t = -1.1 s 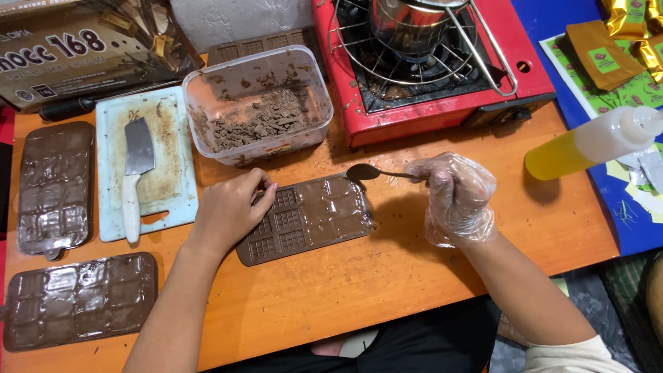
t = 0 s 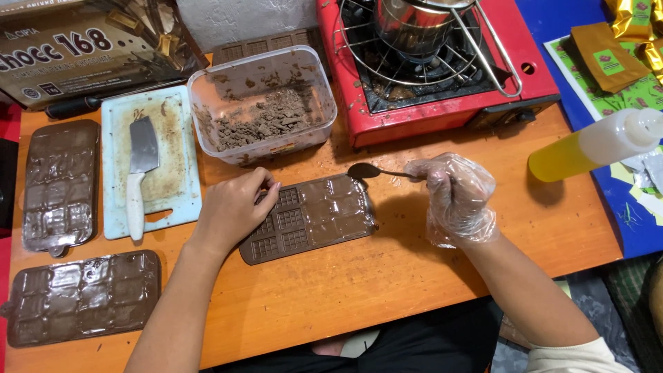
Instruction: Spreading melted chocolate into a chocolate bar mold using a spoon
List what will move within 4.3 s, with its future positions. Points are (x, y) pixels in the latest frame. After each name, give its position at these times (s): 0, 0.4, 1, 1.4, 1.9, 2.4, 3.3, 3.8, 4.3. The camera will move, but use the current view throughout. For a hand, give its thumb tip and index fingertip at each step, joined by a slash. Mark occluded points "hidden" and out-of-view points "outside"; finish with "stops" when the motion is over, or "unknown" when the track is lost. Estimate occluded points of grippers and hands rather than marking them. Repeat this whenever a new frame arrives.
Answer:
chocolate-coated metal spoon: (387, 172) (389, 176) (389, 176) (387, 176) (378, 175) (359, 179) (357, 179) (357, 187) (358, 189)
right hand: (431, 172)/(413, 179) (435, 173)/(413, 177) (436, 172)/(417, 177) (437, 175)/(413, 176) (431, 179)/(408, 177) (404, 193)/(386, 183) (402, 200)/(382, 185) (397, 204)/(380, 190) (405, 208)/(384, 195)

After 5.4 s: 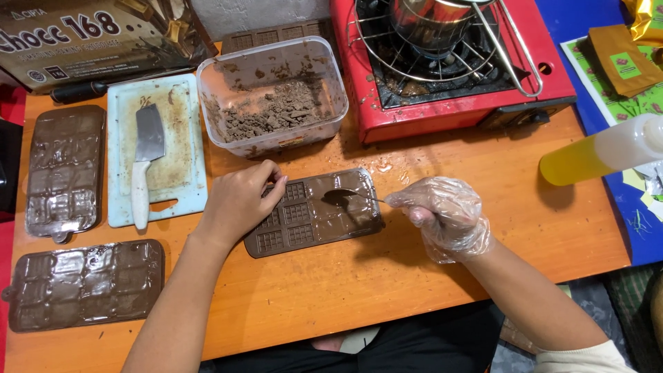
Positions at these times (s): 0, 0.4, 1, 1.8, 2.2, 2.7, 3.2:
chocolate-coated metal spoon: (365, 197) (354, 199) (341, 204) (337, 194) (339, 183) (340, 184) (353, 177)
right hand: (414, 213)/(390, 199) (398, 217)/(385, 207) (388, 221)/(372, 204) (383, 212)/(368, 196) (379, 200)/(367, 187) (380, 201)/(371, 191) (400, 197)/(383, 181)

